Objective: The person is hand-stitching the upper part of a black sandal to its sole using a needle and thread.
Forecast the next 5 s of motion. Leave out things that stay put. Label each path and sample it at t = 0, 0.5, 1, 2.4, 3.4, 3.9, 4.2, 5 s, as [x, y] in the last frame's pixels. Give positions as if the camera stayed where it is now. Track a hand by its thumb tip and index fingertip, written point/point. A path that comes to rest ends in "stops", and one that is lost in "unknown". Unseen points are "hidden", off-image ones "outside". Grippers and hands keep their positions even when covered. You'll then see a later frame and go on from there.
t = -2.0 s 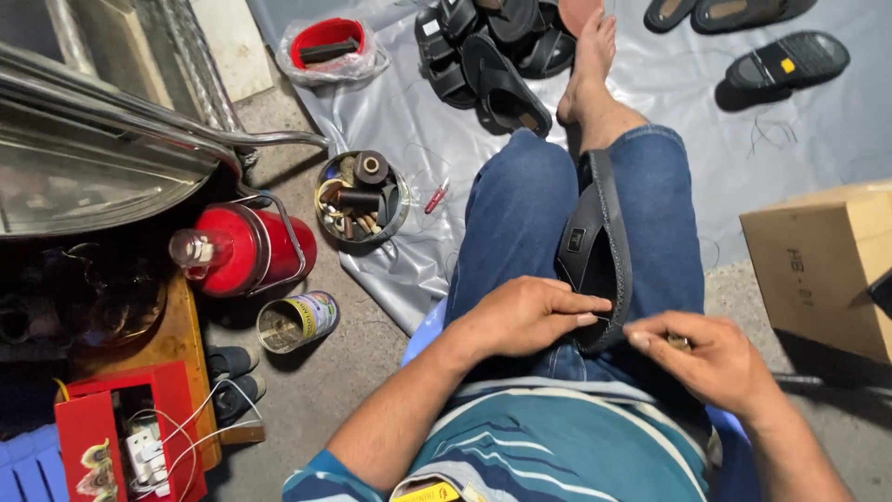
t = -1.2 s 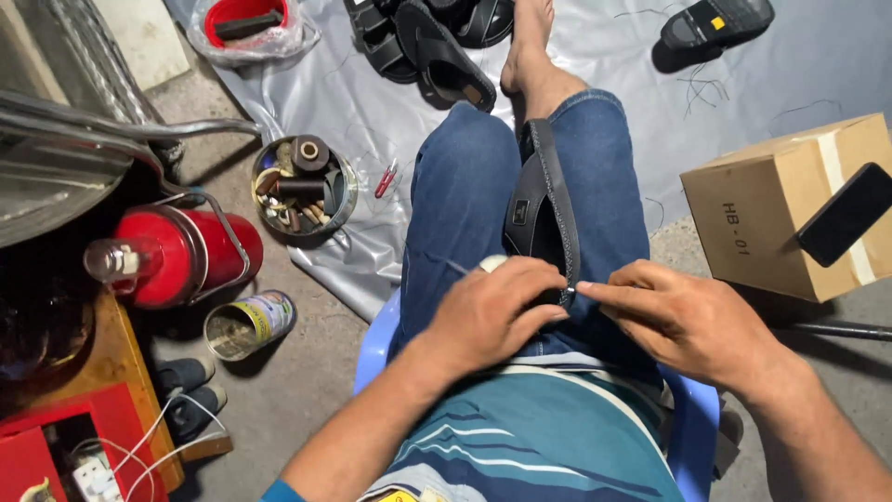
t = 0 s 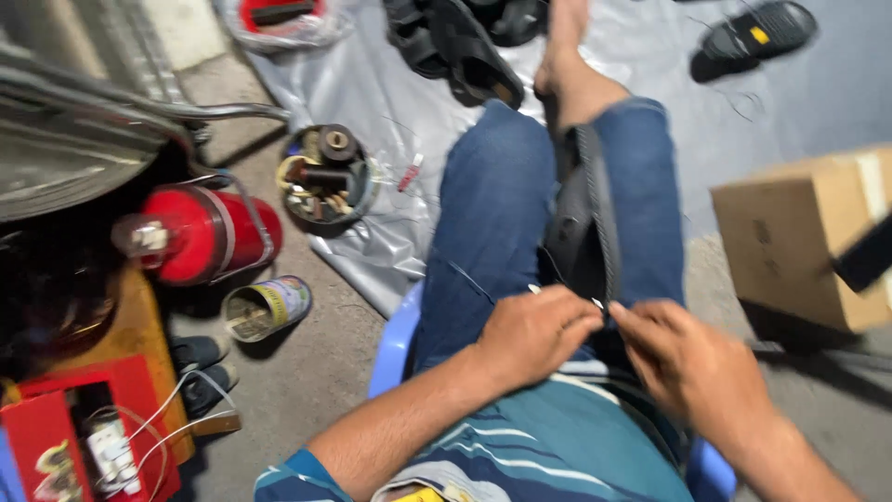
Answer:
brass-collared stitching awl: [602, 305] [601, 305] [600, 305] [754, 302] [655, 327] [600, 303] [607, 305] [600, 299]
thin sewing thread: [471, 283] [466, 291] [463, 280] [617, 302] [582, 310] [563, 264] [560, 264] [572, 270]
left hand: [595, 326]/[593, 317] [608, 339]/[622, 332] [583, 315]/[612, 287] [556, 318]/[573, 303] [579, 330]/[587, 312] [558, 320]/[575, 300] [600, 319]/[598, 308] [565, 327]/[567, 326]
right hand: [628, 347]/[611, 309] [648, 351]/[618, 309] [640, 353]/[611, 306] [719, 290]/[735, 265] [628, 335]/[612, 316] [647, 336]/[607, 302] [649, 336]/[615, 300] [638, 326]/[612, 301]

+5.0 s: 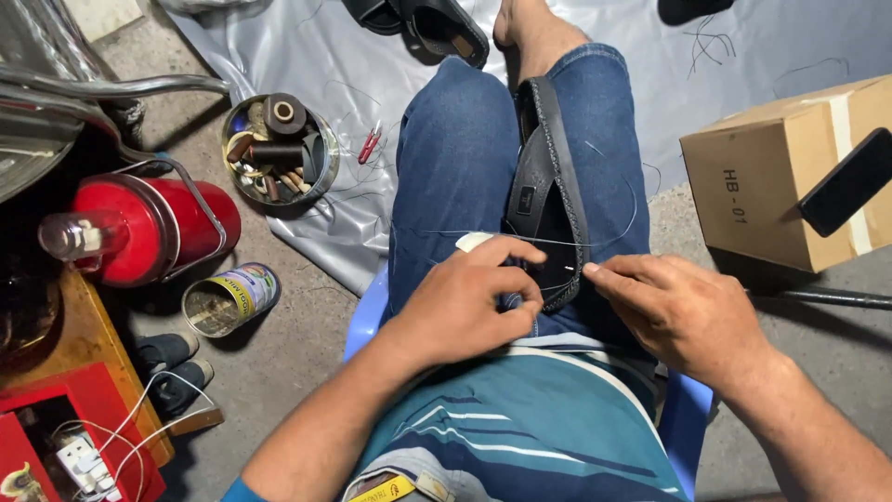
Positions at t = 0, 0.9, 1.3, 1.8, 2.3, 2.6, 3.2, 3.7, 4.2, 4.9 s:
brass-collared stitching awl: [574, 269] [666, 292] [644, 291] outside [634, 273] [632, 270] [601, 270] [575, 271] [586, 263] [572, 275]
thin sewing thread: [544, 241] [591, 260] [519, 234] [597, 261] [557, 228] [536, 229] [473, 259] [435, 261] [433, 265] [426, 262]
left hand: [539, 303]/[541, 302] [562, 278]/[594, 248] [546, 305]/[561, 241] [521, 248]/[535, 246] [526, 332]/[536, 348] [550, 282]/[562, 254] [138, 234]/[147, 233] [568, 292]/[562, 271] [580, 277]/[580, 267] [574, 299]/[574, 288]
right hand: [615, 294]/[587, 271] [616, 293]/[605, 276] [609, 308]/[594, 305] [862, 198]/[867, 181] [593, 268]/[586, 262] [591, 268]/[582, 263] [699, 272]/[667, 225] [625, 291]/[581, 263] [622, 289]/[592, 255] [605, 308]/[587, 279]

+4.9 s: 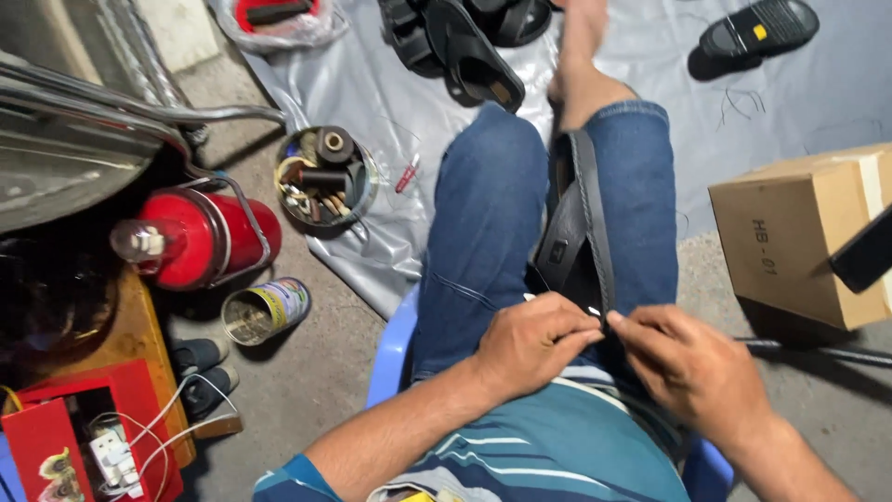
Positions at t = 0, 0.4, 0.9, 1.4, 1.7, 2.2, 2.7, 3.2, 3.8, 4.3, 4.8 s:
black sandal with stitched edge: [574, 233] [612, 249] [609, 229] [598, 240] stops
brass-collared stitching awl: [596, 312] [625, 330] [654, 335] [689, 341] [713, 345] [624, 347] [650, 337] [675, 328] [674, 350] [620, 318] [621, 319]
thin sewing thread: [460, 289] [467, 282] [488, 294] [667, 318] [644, 325] [581, 336] [639, 318] [619, 324] [634, 338] [604, 317] [485, 278]
left hand: [598, 335]/[598, 324] [597, 347]/[599, 344] [618, 332]/[626, 321] [616, 316]/[647, 297] [592, 328]/[623, 302] [578, 366]/[596, 305] [572, 320]/[583, 305] [581, 402]/[599, 410] [608, 354]/[622, 319] [552, 319]/[575, 300] [611, 330]/[611, 321]
right hand: [627, 347]/[611, 317] [675, 372]/[643, 334] [663, 362]/[638, 326] [734, 382]/[685, 324] [656, 344]/[648, 335] [622, 349]/[596, 333] [719, 317]/[723, 298] [638, 326]/[629, 319] [642, 356]/[633, 336] [671, 348]/[628, 316] [671, 343]/[630, 313]

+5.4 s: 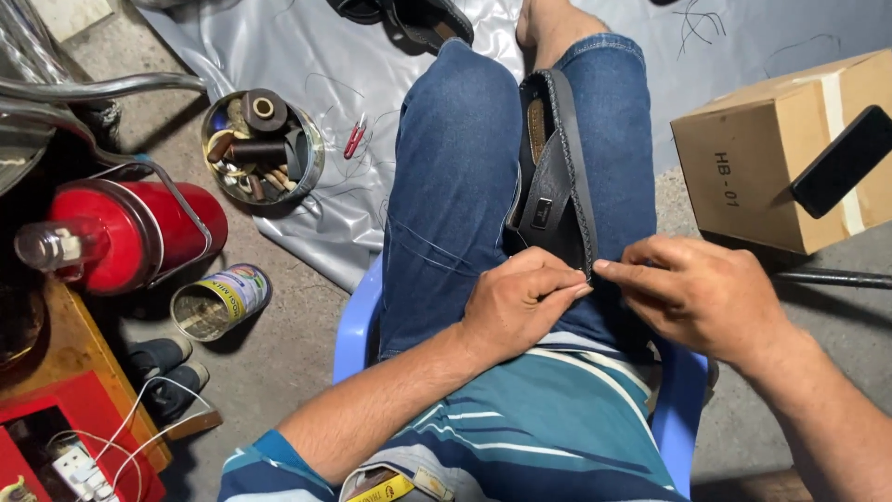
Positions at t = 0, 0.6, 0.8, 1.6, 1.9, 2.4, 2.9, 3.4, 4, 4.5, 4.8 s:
black sandal with stitched edge: [552, 181] [560, 180] [559, 190] [561, 189] [562, 182] [558, 183] [546, 152] [547, 175] [556, 173] [544, 174] [547, 175]
brass-collared stitching awl: [590, 272] [585, 274] [583, 275] outside [863, 167] [862, 162] [672, 247] [615, 288] [660, 269] [624, 293] [633, 271]
thin sewing thread: [432, 251] [441, 256] [439, 258] [452, 258] [452, 258] [452, 258] [452, 258] [519, 260] [599, 261] [571, 274] [545, 274]
black smartphone: [842, 162] [842, 162] [842, 162] [861, 166] [861, 157] [853, 164] [846, 165] stops
left hand: [583, 291]/[586, 282] [590, 293]/[600, 284] [565, 277]/[576, 255] [580, 314]/[602, 247] [548, 312]/[597, 270] [529, 308]/[582, 283] [531, 284]/[549, 212] [545, 301]/[555, 239] [585, 293]/[563, 224] [548, 296]/[547, 244] [530, 300]/[533, 249]
right hand: [623, 286]/[598, 269] [627, 301]/[598, 270] [628, 303]/[596, 271] [852, 169]/outside [833, 148]/outside [828, 153]/[890, 170] [641, 226]/[651, 191] [581, 281]/[574, 244] [611, 275]/[612, 279] [585, 306]/[589, 310] [590, 271]/[579, 284]

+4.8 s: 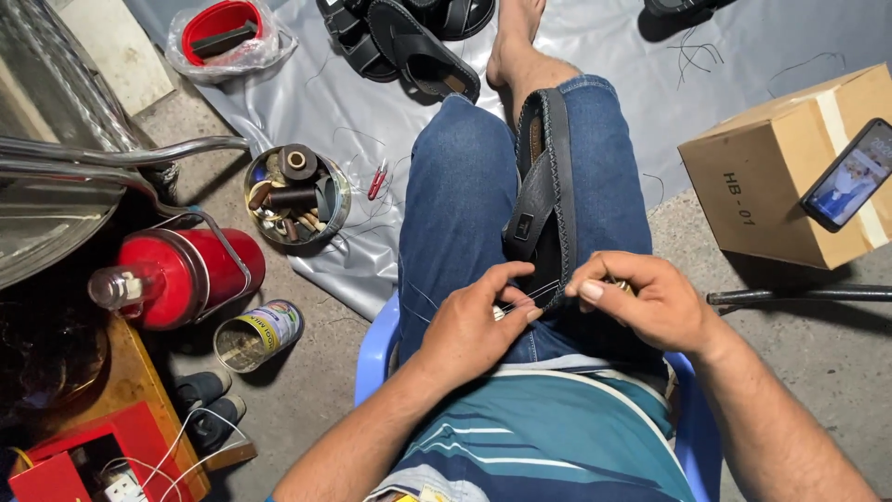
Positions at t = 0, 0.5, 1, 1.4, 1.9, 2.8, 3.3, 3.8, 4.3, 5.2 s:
brass-collared stitching awl: [622, 286] [617, 282] [641, 294] [627, 287] [630, 284] [587, 280] [564, 278] [571, 280] [572, 276] [562, 274]
thin sewing thread: [541, 291] [548, 281] [577, 287] [570, 289] [567, 283] [488, 267] [434, 274] stops
left hand: [530, 317]/[532, 270] [534, 282]/[530, 267] [520, 308]/[529, 297] [529, 317]/[537, 320] [551, 316]/[546, 265] [289, 259]/[283, 267] [557, 295]/[550, 284] [562, 291]/[562, 280] [568, 290]/[567, 281] [561, 305]/[577, 296]
right hand: [581, 287]/[573, 301] [586, 282]/[581, 272] [613, 277]/[611, 239] [589, 294]/[578, 287] [591, 279]/[579, 279] [642, 299]/[601, 262] [611, 297]/[571, 272] [618, 295]/[577, 270] [606, 287]/[578, 269] [601, 296]/[574, 270]

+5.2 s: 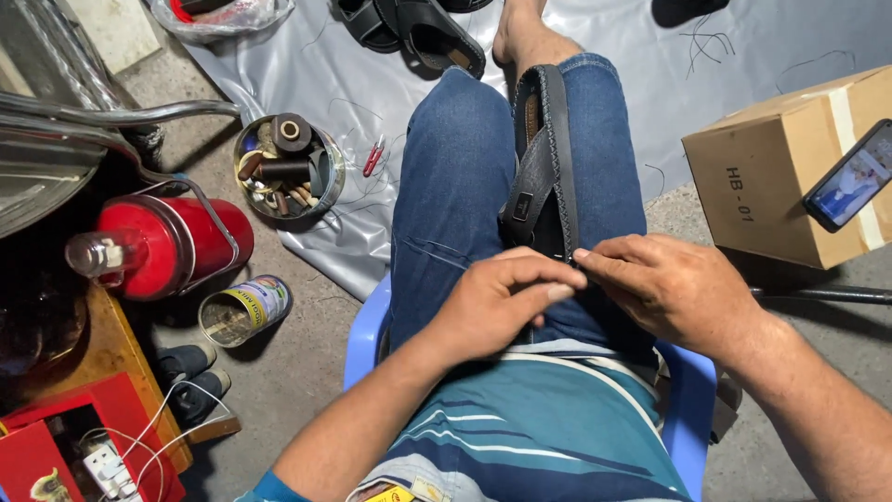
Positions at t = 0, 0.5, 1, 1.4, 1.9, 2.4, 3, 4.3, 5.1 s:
black sandal with stitched edge: [541, 172] [543, 178] [537, 186] [540, 182] [542, 178] [544, 181] [540, 190] [542, 177] [542, 163]
brass-collared stitching awl: [566, 258] [602, 264] [641, 270] [631, 238] [618, 266] [640, 261] [632, 272] [570, 254] [568, 251]
thin sewing thread: [432, 251] [615, 250] [551, 265] [552, 253] [634, 212] [627, 224] [570, 267] [428, 258] [435, 260]
left hand: [565, 290]/[582, 281] [561, 257]/[582, 234] [533, 290]/[541, 243] [526, 261]/[536, 235] [529, 302]/[542, 305] [558, 271]/[556, 240] [498, 297]/[541, 263] [562, 271]/[558, 262] [571, 270]/[569, 257]
right hand: [605, 282]/[579, 254] [706, 289]/[658, 244] [611, 275]/[609, 283] [598, 230]/[605, 226] [594, 261]/[592, 239] [592, 258]/[588, 251] [591, 278]/[586, 270] [620, 275]/[576, 249] [597, 265]/[582, 248]

